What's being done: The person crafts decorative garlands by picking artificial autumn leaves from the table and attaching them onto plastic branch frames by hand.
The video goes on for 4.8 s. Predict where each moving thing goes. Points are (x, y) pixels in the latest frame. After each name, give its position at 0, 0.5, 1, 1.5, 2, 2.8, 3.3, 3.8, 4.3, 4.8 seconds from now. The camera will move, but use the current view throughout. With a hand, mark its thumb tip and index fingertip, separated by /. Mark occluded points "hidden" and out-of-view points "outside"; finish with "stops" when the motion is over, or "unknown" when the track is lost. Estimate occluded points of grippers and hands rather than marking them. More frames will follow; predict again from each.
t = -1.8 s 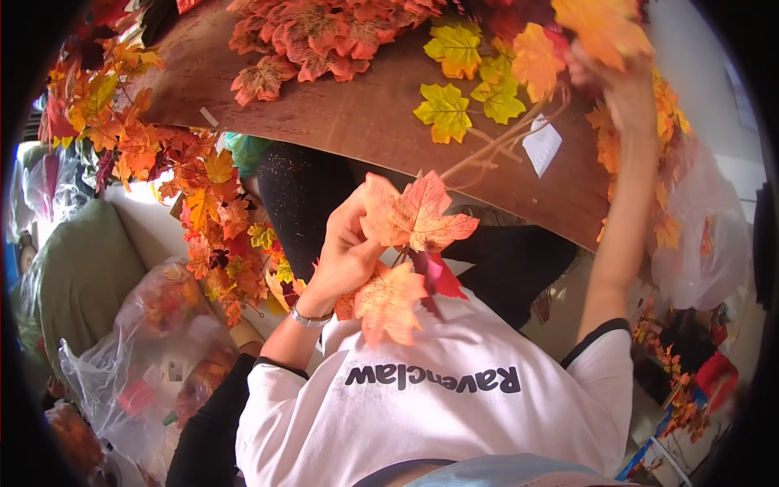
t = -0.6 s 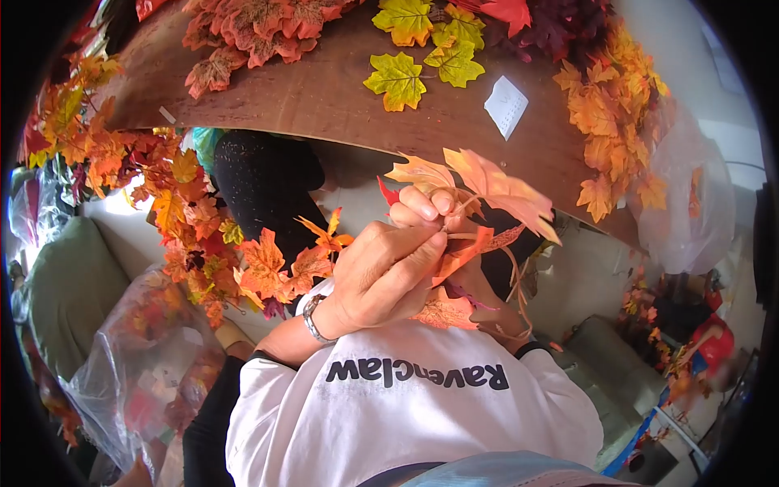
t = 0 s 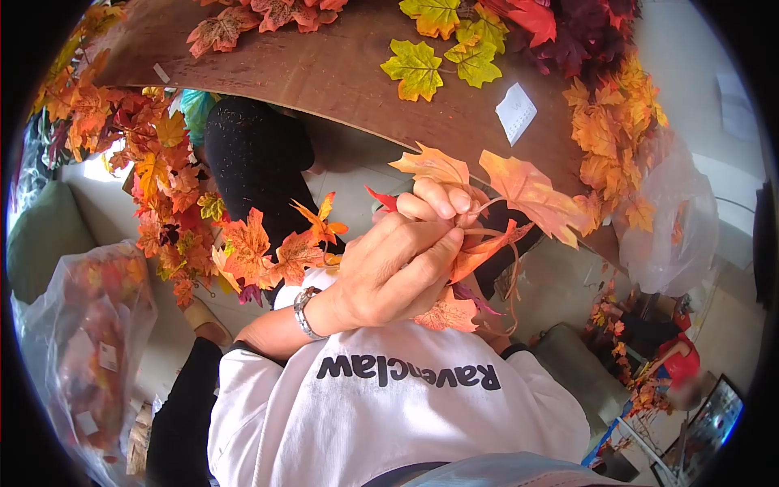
brown branch garland with autumn leaves: (460, 256) (464, 250) (454, 252) (424, 240) (425, 252) (442, 238) (403, 267) (268, 267) (331, 315) (365, 280)
orange maple leaf sprig: (489, 189) (489, 188) (489, 163) (461, 131) (450, 169) (421, 150) (402, 184) hidden hidden hidden
left hand: (433, 242)/(459, 235) (435, 243)/(462, 233) (439, 233)/(453, 222) (422, 206)/(430, 171) (437, 247)/(436, 219) (479, 241)/(508, 218) (406, 259)/(421, 246) (214, 297)/(212, 292) (381, 298)/(395, 290) (400, 209)/(407, 205)
right hand: (476, 222)/(467, 213) (477, 219)/(468, 213) (478, 210)/(455, 212) (454, 183)/(422, 139) (442, 188)/(440, 176) (400, 203)/(389, 186) (360, 231)/(343, 216) (392, 205)/(379, 204) (389, 149)/(386, 146) (459, 127)/(458, 120)

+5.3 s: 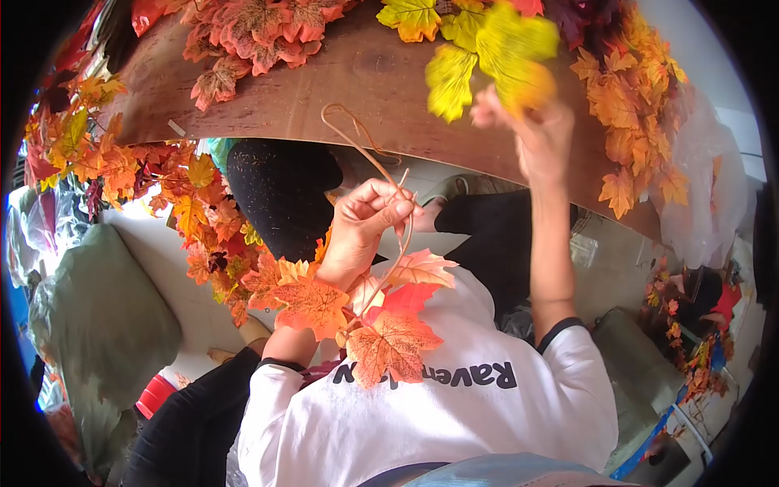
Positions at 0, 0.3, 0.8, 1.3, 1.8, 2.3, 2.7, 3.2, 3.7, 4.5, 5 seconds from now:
brown branch garland with autumn leaves: (380, 286) (393, 285) (398, 286) (396, 284) (390, 274) (405, 272) (407, 280) (410, 275) (427, 274) (456, 224) (473, 184)
yellow-green maple leaf sprig: (487, 67) (422, 169) (418, 148) (418, 152) (429, 170) (435, 163) (448, 162) (439, 179) (427, 178) (430, 165) (447, 148)
left hand: (404, 204)/(407, 196) (410, 202)/(414, 182) (422, 194)/(412, 194) (419, 197)/(412, 183) (416, 201)/(418, 188) (419, 176)/(418, 171) (405, 165)/(407, 162) (402, 176)/(394, 160) (407, 184)/(402, 171) (424, 154)/(413, 147) (438, 134)/(426, 130)
right hand: (486, 103)/(484, 89) (438, 186)/(436, 175) (445, 178)/(424, 170) (438, 181)/(430, 177) (442, 198)/(436, 197) (449, 191)/(421, 176) (443, 198)/(419, 188) (434, 211)/(407, 188) (644, 103)/(637, 97) (679, 79)/(679, 76) (681, 73)/(681, 75)

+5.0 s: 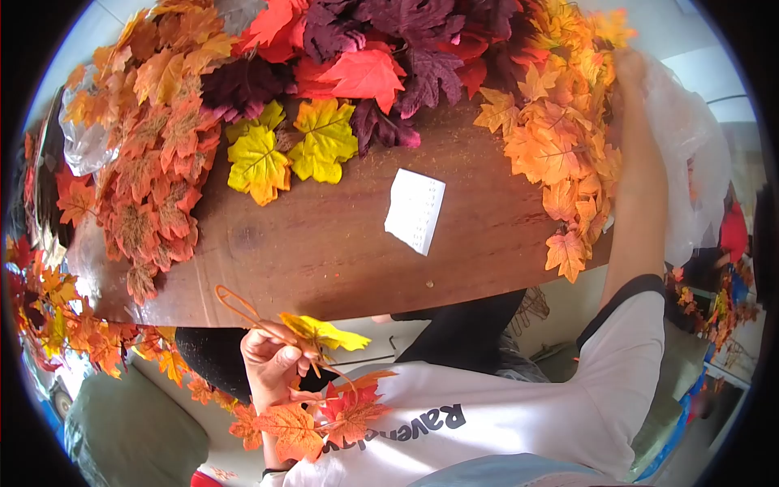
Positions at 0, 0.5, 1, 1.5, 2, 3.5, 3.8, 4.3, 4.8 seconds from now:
brown branch garland with autumn leaves: (341, 384) (345, 396) (320, 443) (320, 447) (322, 440) (304, 460) (304, 460) (256, 471) (280, 470)
yellow-green maple leaf sprig: (324, 331) (351, 333) (294, 418) (292, 423) (297, 420) (278, 451) (260, 447) (292, 463) (321, 474)
yellow leaf sprig with orange tips: (602, 29) (475, 232) (265, 332) (264, 321) (274, 339) (297, 401) (267, 414) (216, 412) (289, 444)
left hand: (295, 348)/(286, 342) (323, 341)/(318, 329) (286, 382)/(281, 372) (286, 386)/(281, 379) (286, 382)/(280, 375) (294, 418)/(297, 409) (259, 428)/(265, 420) (196, 406)/(191, 403) (279, 443)/(307, 430)
right hand: (620, 48)/(621, 49) (455, 269)/(439, 249) (292, 360)/(289, 363) (295, 358)/(296, 365) (300, 365)/(299, 374) (298, 370)/(281, 345) (291, 389)/(280, 378) (291, 425)/(281, 417) (269, 413)/(274, 413)

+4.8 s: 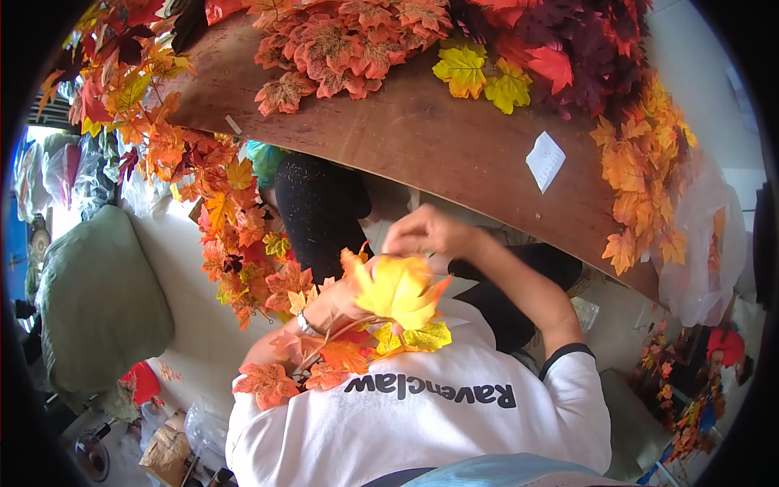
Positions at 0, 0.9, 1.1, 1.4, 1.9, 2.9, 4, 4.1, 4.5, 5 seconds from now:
brown branch garland with autumn leaves: (353, 326) (318, 301) (317, 291) (323, 289) (388, 298) (412, 313) (409, 303) (408, 303) (395, 303) (396, 293)
yellow-green maple leaf sprig: (411, 337) (376, 294) (375, 286) (405, 251) hidden hidden hidden hidden hidden hidden
yellow leaf sprig with orange tips: (396, 287) (377, 242) (371, 229) (377, 199) (461, 233) (495, 273) (484, 267) (487, 268) (447, 281) (461, 257)
coral speckled maple leaf sprig: hidden (271, 8) (286, 16) (370, 21) (495, 145) (520, 180) (486, 175) (488, 179) (486, 186) (471, 171)
left hand: (393, 277)/(423, 277) (374, 249)/(378, 231) (369, 233)/(365, 226) (375, 208)/(383, 190) (449, 240)/(445, 218) (469, 240)/(477, 232) (472, 234)/(466, 221) (473, 234)/(467, 220) (456, 209)/(458, 194) (453, 220)/(458, 208)
right hand: (395, 243)/(390, 251) (275, 29)/(270, 21) (299, 17)/(298, 11) (400, 30)/(402, 23) (504, 168)/(503, 163) (505, 223)/(488, 219) (490, 223)/(476, 198) (489, 228)/(479, 199) (455, 270)/(455, 234) (525, 248)/(525, 232)

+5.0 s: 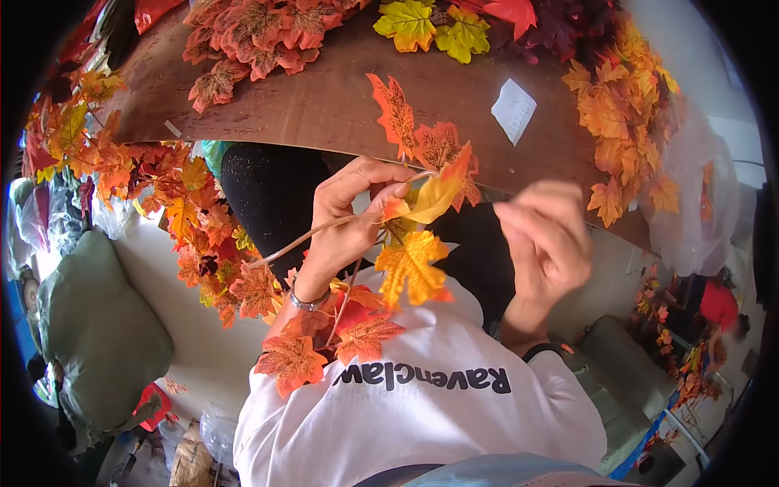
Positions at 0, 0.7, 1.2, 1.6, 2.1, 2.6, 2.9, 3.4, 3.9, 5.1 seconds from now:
brown branch garland with autumn leaves: (351, 286) (354, 285) (309, 282) (301, 278) (303, 283) (319, 265) (349, 263) (352, 257) (321, 249) (375, 265)
yellow leaf sprig with orange tips: (420, 234) (431, 259) (357, 256) (313, 282) (305, 282) (324, 280) (353, 286) (361, 278) hidden (353, 289)
coral speckled maple leaf sprig: (420, 131) (443, 144) (402, 152) (370, 299) (354, 297) (360, 285) (399, 278) (401, 274) hidden (420, 245)
left hand: (406, 192)/(410, 177) (416, 211)/(416, 198) (357, 211)/(360, 210) (309, 212)/(314, 215) (294, 197)/(303, 192) (317, 214)/(315, 193) (358, 223)/(354, 205) (360, 216)/(358, 205) (392, 242)/(392, 235) (392, 256)/(394, 252)
right hand: (494, 219)/(490, 202) (439, 219)/(445, 201) (405, 223)/(398, 211) (356, 250)/(345, 235) (344, 253)/(340, 237) (347, 259)/(338, 249) (381, 224)/(373, 223) (374, 211)/(370, 215) (409, 195)/(386, 185) outside

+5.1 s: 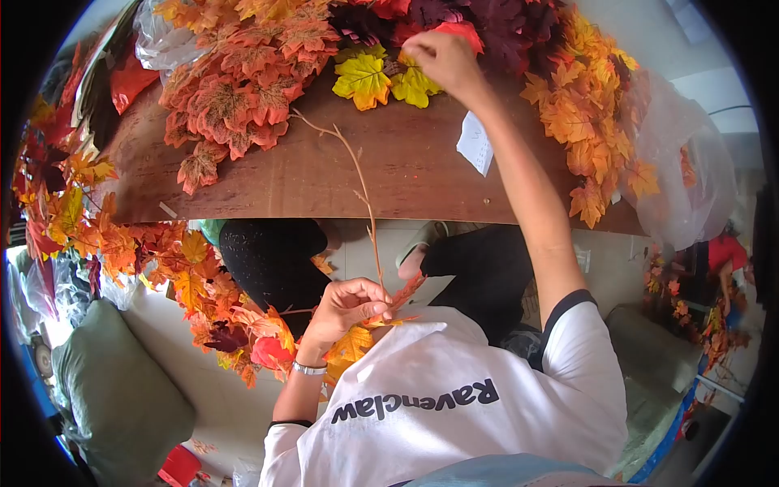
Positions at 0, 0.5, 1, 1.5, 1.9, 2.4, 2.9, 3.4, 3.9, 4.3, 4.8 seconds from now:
brown branch garland with autumn leaves: (371, 317) (370, 315) (369, 314) (376, 302) (378, 302) (376, 301) (375, 299) (378, 296) (367, 292) (374, 290) (373, 303)
yellow leaf sprig with orange tips: (355, 341) (356, 337) (356, 334) (372, 320) (387, 325) (387, 322) (387, 322) (391, 320) (376, 314) (382, 321) (385, 332)
coral speckled maple leaf sprig: (408, 292) (406, 291) (404, 289) (415, 283) (418, 327) (417, 326) (418, 322) (422, 321) (418, 308) (426, 311) (426, 311)
red and purple maple leaf sprig: hidden hidden hidden (422, 188) (386, 222) (382, 222) (388, 227) (403, 223) (387, 238) (375, 254) (387, 258)

